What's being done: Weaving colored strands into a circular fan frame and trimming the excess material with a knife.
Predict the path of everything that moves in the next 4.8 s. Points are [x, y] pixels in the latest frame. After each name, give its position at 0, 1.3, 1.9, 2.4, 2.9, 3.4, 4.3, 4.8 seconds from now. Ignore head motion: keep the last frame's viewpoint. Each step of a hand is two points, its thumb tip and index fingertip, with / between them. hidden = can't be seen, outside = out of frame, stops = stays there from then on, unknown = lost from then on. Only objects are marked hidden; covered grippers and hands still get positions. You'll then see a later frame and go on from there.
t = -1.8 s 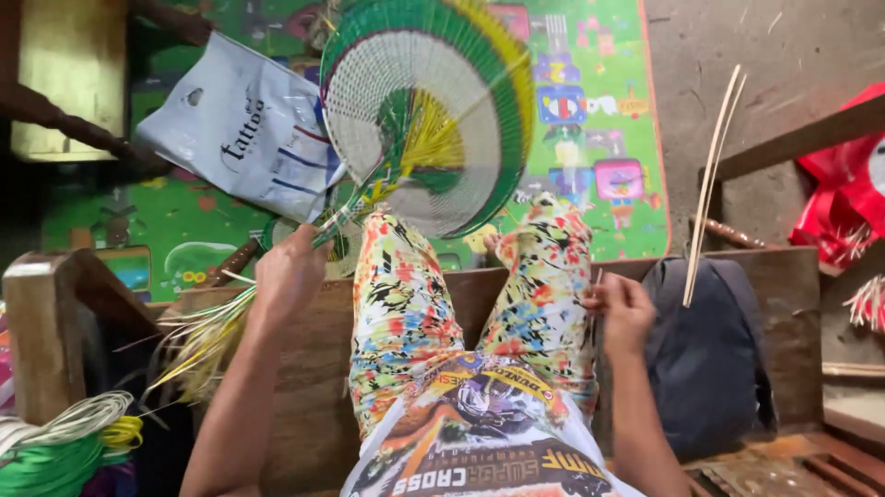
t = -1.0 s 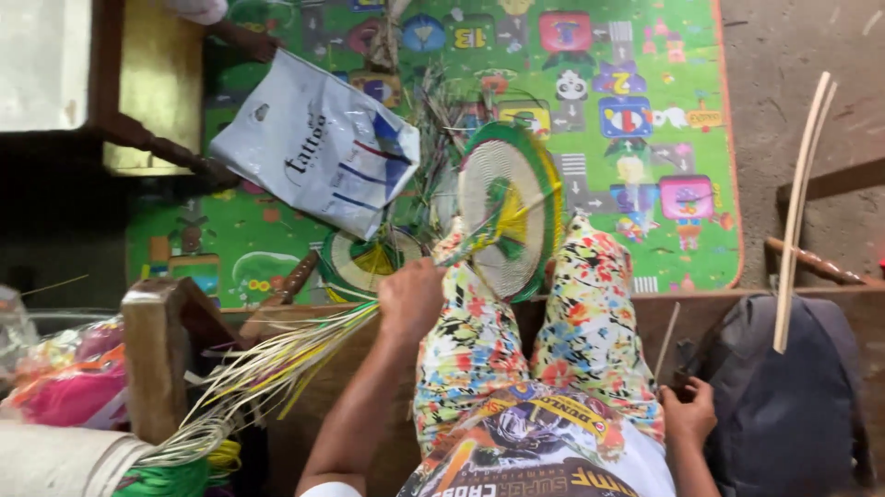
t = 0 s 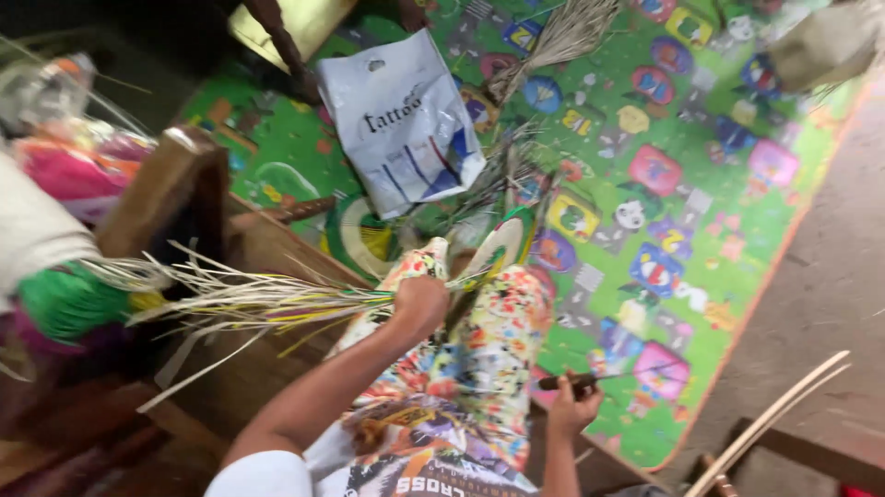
round woven green, yellow and white fan: [495, 254] [538, 264] [534, 258] [536, 256] [535, 259] [534, 257] [529, 259] [526, 257]
curved knife with dark handle: [597, 378] [485, 316] [467, 306] [468, 303] [473, 306] [468, 307] [459, 295] [459, 297]
bunch of excess strand ends: [270, 298] [300, 253] [307, 257] [308, 257] [310, 262] [309, 258] [310, 257] [313, 266]
left hand: [431, 299]/[436, 306] [448, 296]/[446, 294] [450, 292]/[446, 290] [451, 289]/[446, 289] [459, 294]/[443, 295] [452, 296]/[441, 296] stops
right hand: [568, 374]/[590, 375] [490, 335]/[473, 337] [470, 313]/[446, 329] [470, 315]/[447, 331] [474, 316]/[449, 332] [472, 318]/[448, 334] [467, 308]/[440, 325] [467, 312]/[439, 330]

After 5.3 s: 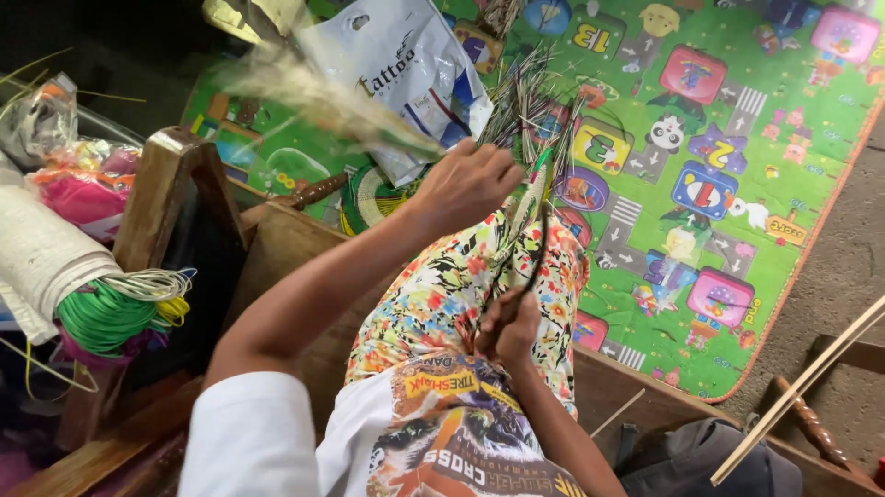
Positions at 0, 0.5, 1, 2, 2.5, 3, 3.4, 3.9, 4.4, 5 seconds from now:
round woven green, yellow and white fan: [532, 196] [532, 196] [490, 158] [496, 183] [498, 243] [480, 268] [497, 315] [500, 314] [519, 322] [459, 312]
curved knife with dark handle: [531, 279] [571, 297] [577, 260] [606, 271] [710, 321] [627, 434] [629, 445] [622, 457] [605, 485] hidden
bunch of excess strand ends: [339, 104] [435, 112] stops
left hand: [507, 178]/[503, 179] [498, 279]/[511, 235] [557, 221]/[558, 211] [570, 222]/[567, 203] [507, 172]/[503, 146] [447, 133]/[464, 118] [518, 174]/[509, 205] [554, 233]/[550, 195] [586, 222]/[601, 191] [517, 191]/[541, 173]
right hand: [534, 295]/[503, 301] [540, 305]/[555, 288] [564, 328]/[599, 297] [584, 328]/[611, 301] [673, 361]/[687, 359] [607, 457]/[628, 461] [624, 462]/[658, 472] [518, 265]/[550, 198] [577, 285]/[573, 280] [516, 240]/[529, 243]

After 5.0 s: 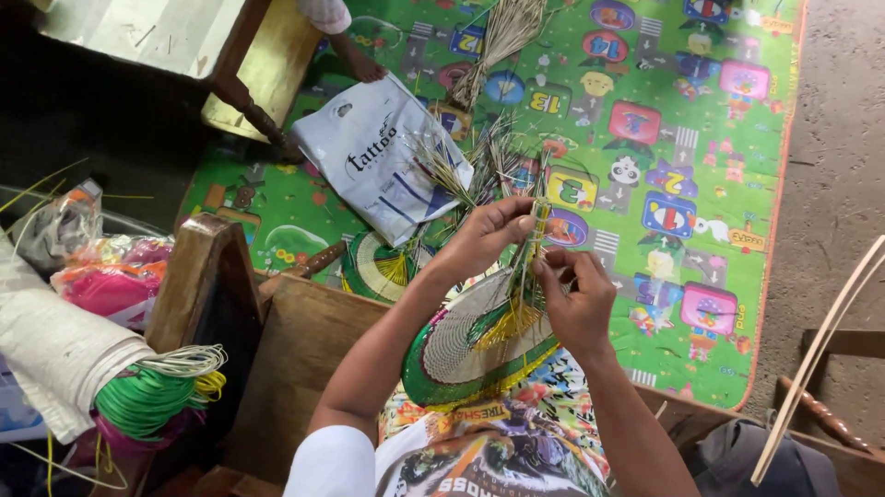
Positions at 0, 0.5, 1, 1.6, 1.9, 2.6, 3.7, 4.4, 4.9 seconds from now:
left hand: [534, 218]/[550, 202] [515, 245]/[508, 224] [486, 239]/[491, 231] [508, 239]/[502, 237] [522, 240]/[526, 240] [526, 245]/[522, 246] [530, 248]/[520, 242] [526, 246]/[522, 243] [488, 213]/[483, 219]
right hand: [537, 261]/[548, 262] [517, 251]/[528, 257] [506, 263]/[513, 227] [526, 265]/[535, 229] [528, 264]/[535, 229] [523, 269]/[529, 235] [530, 266]/[539, 235] [533, 265]/[542, 235] [526, 269]/[534, 239]

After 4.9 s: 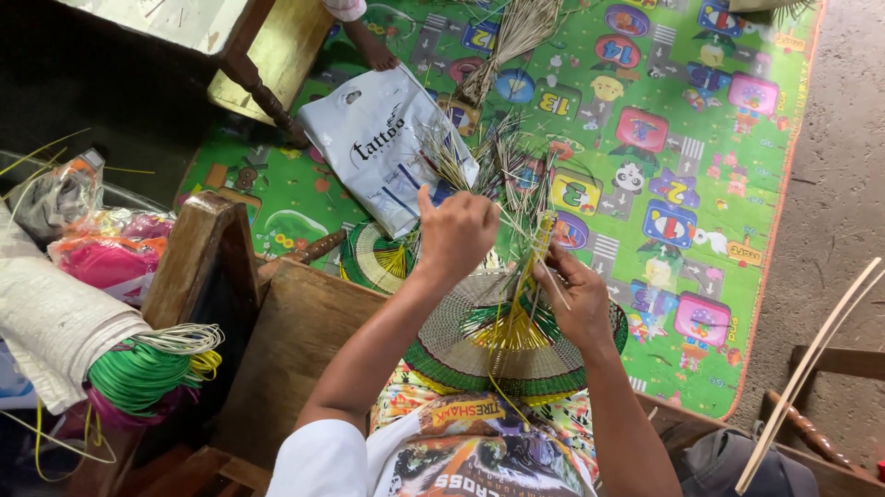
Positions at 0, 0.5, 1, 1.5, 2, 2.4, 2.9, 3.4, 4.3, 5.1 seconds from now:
left hand: [495, 210]/[489, 215] [483, 206]/[483, 213] [533, 239]/[546, 216] [533, 260]/[548, 225] [540, 255]/[547, 224] [542, 262]/[558, 237] [547, 258]/[558, 229] [549, 253]/[562, 218] [545, 257]/[561, 234] [564, 271]/[582, 232]
right hand: [529, 268]/[540, 238] [536, 270]/[546, 239] [550, 259]/[549, 246] [539, 270]/[552, 248] [529, 265]/[545, 269] [614, 289]/[625, 299] [663, 274]/[676, 267] [559, 271]/[567, 271] [834, 355]/[840, 365] [574, 263]/[583, 266]

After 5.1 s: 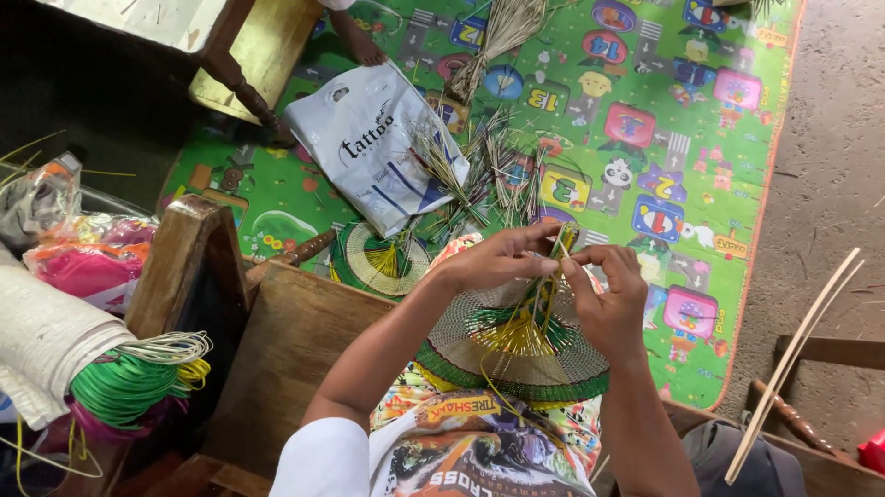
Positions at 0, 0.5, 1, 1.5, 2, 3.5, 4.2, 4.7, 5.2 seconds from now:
round woven green, yellow and white fan: [517, 333] [505, 340] [445, 240] [506, 322] [532, 357] [528, 328] [515, 348] [528, 333] [519, 355]
left hand: [557, 269]/[574, 230] [545, 283]/[546, 270] [512, 207]/[492, 190] [581, 277]/[549, 251] [591, 309]/[607, 279] [611, 261]/[613, 231] [618, 301]/[609, 294] [642, 300]/[659, 279] [586, 296]/[607, 279]
right hand: [566, 260]/[576, 263] [664, 269]/[666, 270] [851, 302]/[843, 319] [587, 264]/[592, 242] [604, 307]/[607, 308] [624, 280]/[634, 277] [619, 313]/[625, 303] [659, 308]/[659, 309] [611, 294]/[613, 292]

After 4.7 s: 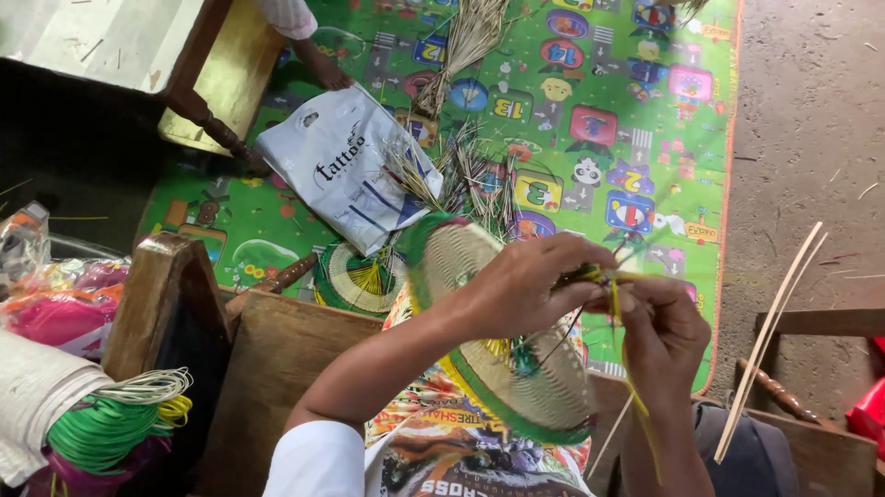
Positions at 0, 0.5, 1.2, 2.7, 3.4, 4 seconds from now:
round woven green, yellow and white fan: [498, 331] [493, 354] [497, 346] [465, 335] stops
left hand: [597, 288]/[610, 267] [547, 290]/[565, 272] [598, 230]/[593, 225] [503, 224]/[508, 220] [491, 227]/[493, 228] [501, 232]/[502, 239]
right hand: [619, 295]/[620, 296] [577, 286]/[579, 285] [570, 259]/[569, 264] [533, 224]/[535, 228] [645, 174]/[648, 171] [515, 250]/[517, 250]

